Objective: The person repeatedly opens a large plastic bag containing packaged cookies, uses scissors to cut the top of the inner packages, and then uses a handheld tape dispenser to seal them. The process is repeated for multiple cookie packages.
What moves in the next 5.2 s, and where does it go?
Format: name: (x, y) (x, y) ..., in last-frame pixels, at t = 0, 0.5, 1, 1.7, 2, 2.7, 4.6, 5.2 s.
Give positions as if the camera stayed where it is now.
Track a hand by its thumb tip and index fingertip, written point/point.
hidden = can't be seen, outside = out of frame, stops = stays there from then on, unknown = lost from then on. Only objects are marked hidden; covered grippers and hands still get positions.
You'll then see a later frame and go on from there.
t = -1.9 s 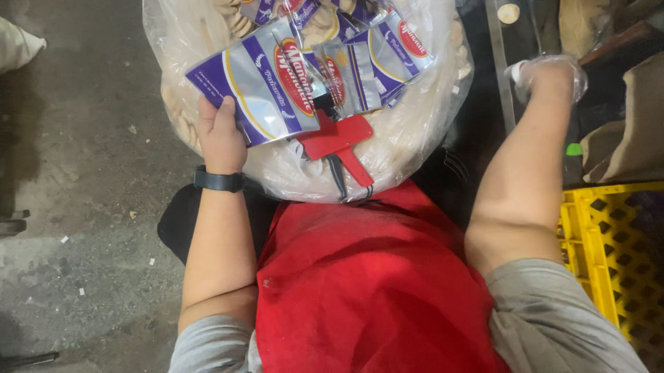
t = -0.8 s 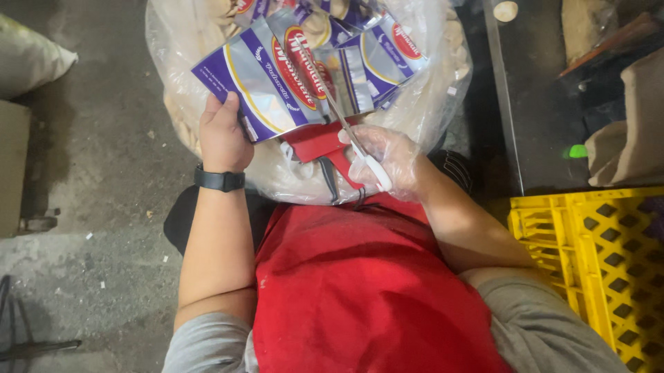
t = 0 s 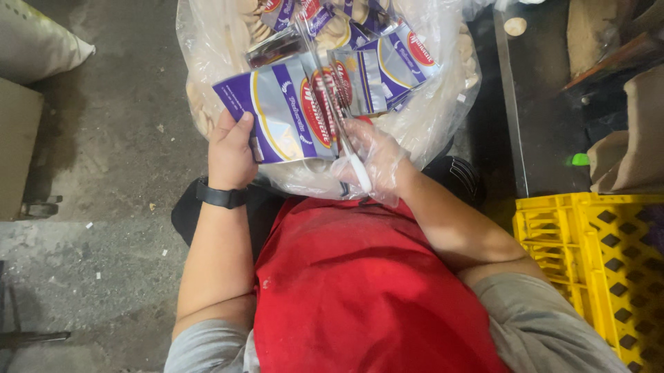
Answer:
scissors with white and red handles: (344, 143) (443, 106) (542, 91) stops
stack of purple and silver pouches: (280, 109) (229, 109) (179, 115) (209, 106) (201, 109) (239, 114) (399, 76) (399, 76)
stack of purple and silver pouches: hidden hidden hidden hidden hidden hidden (281, 59) (236, 73)
silver pouch top strips: (361, 81) (361, 81) (361, 81) (361, 81) (348, 83) (351, 67) hidden hidden
left hand: (248, 116)/(253, 94) (208, 124)/(208, 106) (157, 136)/(157, 115) (185, 122)/(186, 102) (181, 125)/(179, 105) (215, 122)/(217, 103) (266, 75)/(264, 76) (224, 91)/(219, 80)
right hand: (338, 173)/(336, 127) (430, 112)/(443, 77) (530, 111)/(534, 91) (331, 136)/(349, 128) (341, 124)/(346, 125) (338, 101)/(352, 80) unknown

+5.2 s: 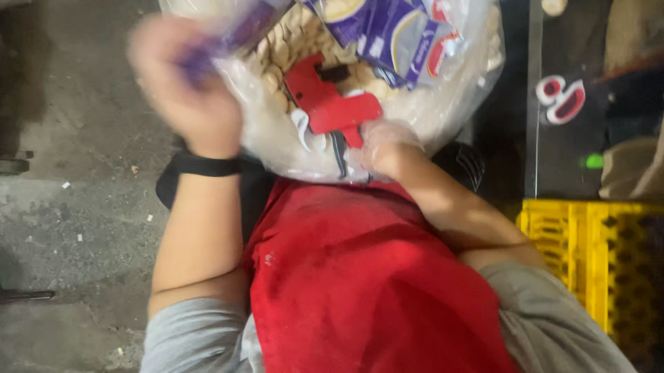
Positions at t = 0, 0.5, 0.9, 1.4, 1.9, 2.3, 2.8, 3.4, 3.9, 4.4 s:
red handheld label gun: (332, 107) (357, 107) (432, 103) (426, 128) (364, 119) (406, 111) (359, 117) (404, 102) (393, 108) (362, 116)
stack of purple and silver pouches: (233, 36) (288, 80) (291, 93) (299, 86) (290, 71) (290, 74) (289, 74) (290, 72) stops
left hand: (218, 56)/(214, 44) (280, 121)/(282, 107) (296, 145)/(295, 128) (312, 135)/(309, 125) (305, 125)/(302, 123) (312, 126)/(300, 123) (294, 120)/(308, 103) (312, 128)/(300, 121) (304, 119)/(298, 119) (300, 130)/(305, 112)
right hand: (348, 155)/(368, 140) (345, 133)/(344, 138) (411, 152)/(413, 143) (414, 179)/(445, 148) (377, 166)/(394, 131) (395, 159)/(408, 127) (377, 162)/(388, 141) (399, 150)/(404, 126) (396, 154)/(398, 132) (382, 158)/(388, 148)

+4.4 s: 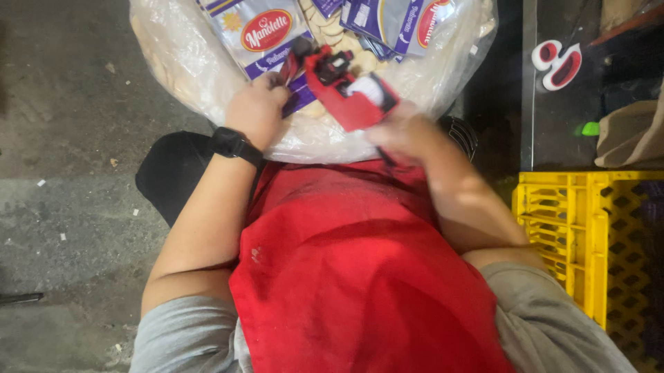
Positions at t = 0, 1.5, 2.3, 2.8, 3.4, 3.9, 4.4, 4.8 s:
red handheld label gun: (348, 91) (364, 98) (373, 91) (407, 70) (359, 84) (499, 48) outside (643, 77)
stack of purple and silver pouches: (272, 47) (271, 49) (274, 50) (272, 44) (274, 50) (272, 48) (257, 24) (253, 19)
left hand: (282, 110)/(286, 90) (289, 110)/(291, 96) (293, 116)/(290, 97) (282, 100)/(277, 100) (267, 97)/(267, 70) (293, 107)/(284, 100) (274, 99)/(277, 71) (268, 103)/(269, 73)
right hand: (371, 135)/(377, 125) (377, 139)/(378, 123) (385, 135)/(391, 125) (393, 118)/(399, 81) (366, 135)/(367, 105) (480, 77)/(477, 50) outside (599, 68)/(598, 55)

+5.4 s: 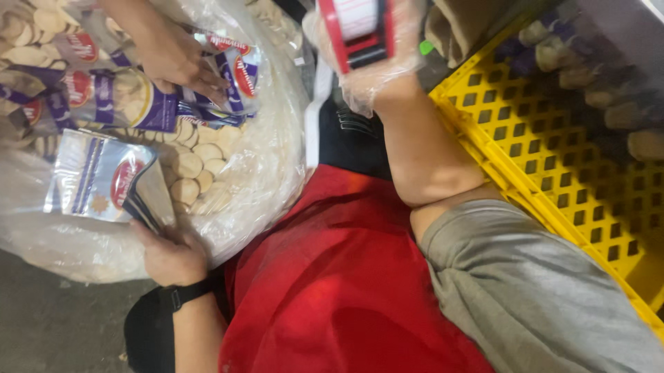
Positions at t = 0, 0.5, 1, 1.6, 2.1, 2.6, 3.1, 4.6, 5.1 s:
scissors with white and red handles: (353, 1) (353, 1) (353, 1) (353, 1) (353, 1) (353, 1) (353, 1) (319, 29) (207, 210)
stack of purple and silver pouches: (109, 181) (107, 177) (107, 176) (129, 182) (174, 241) (157, 228) (188, 200) (93, 221) (67, 229)
left hand: (174, 228)/(128, 219) (180, 221)/(138, 214) (178, 221)/(135, 207) (165, 237)/(156, 217) (149, 310)/(124, 293) (126, 295)/(76, 295) (152, 241)/(129, 237) (49, 270)/(47, 279) (51, 275)/(58, 276)
right hand: (340, 25)/outside outside outside (271, 20)/outside (196, 202)/(163, 148) (202, 173)/(181, 143) (225, 173)/(211, 146) (306, 46)/(306, 37) (245, 206)/(229, 211)

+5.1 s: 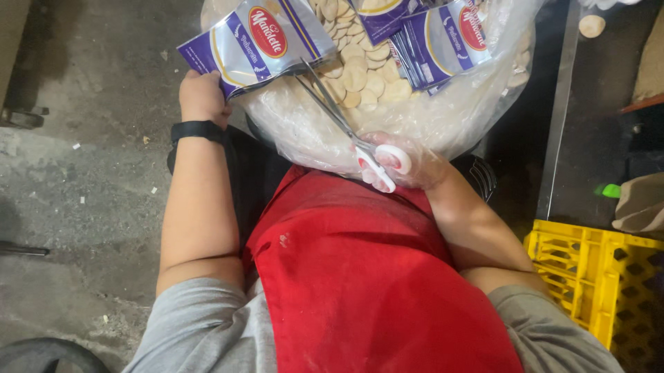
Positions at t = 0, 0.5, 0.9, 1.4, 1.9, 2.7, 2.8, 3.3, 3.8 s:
scissors with white and red handles: (348, 132) (344, 132) (339, 117) (347, 125) (359, 123) (376, 113) (376, 112) (380, 114) (380, 106)
stack of purple and silver pouches: (254, 44) (256, 47) (278, 54) (284, 45) (304, 46) (326, 66) (327, 66) (333, 67) (337, 77)
left hand: (216, 60)/(218, 64) (218, 64)/(221, 68) (233, 68)/(229, 60) (235, 68)/(227, 54) (252, 63)/(243, 37) (276, 74)/(275, 59) (278, 74)/(275, 60) (282, 73)/(277, 61) (289, 82)/(285, 74)
right hand: (380, 159)/(357, 147) (370, 152)/(349, 144) (346, 146)/(337, 125) (348, 157)/(343, 128) (360, 146)/(355, 118) (367, 148)/(368, 106) (367, 151)/(368, 102) (373, 131)/(368, 98) (364, 133)/(367, 91)

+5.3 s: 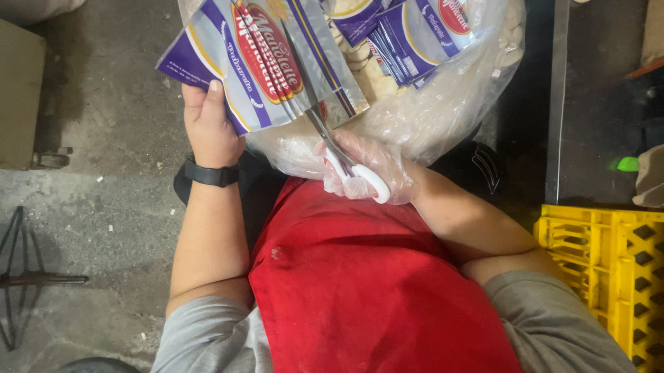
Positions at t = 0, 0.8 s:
scissors with white and red handles: (326, 137) (341, 133)
stack of purple and silver pouches: (241, 64) (268, 79)
left hand: (216, 82)/(207, 52) (241, 93)/(229, 59)
right hand: (342, 196)/(318, 154) (347, 181)/(334, 144)

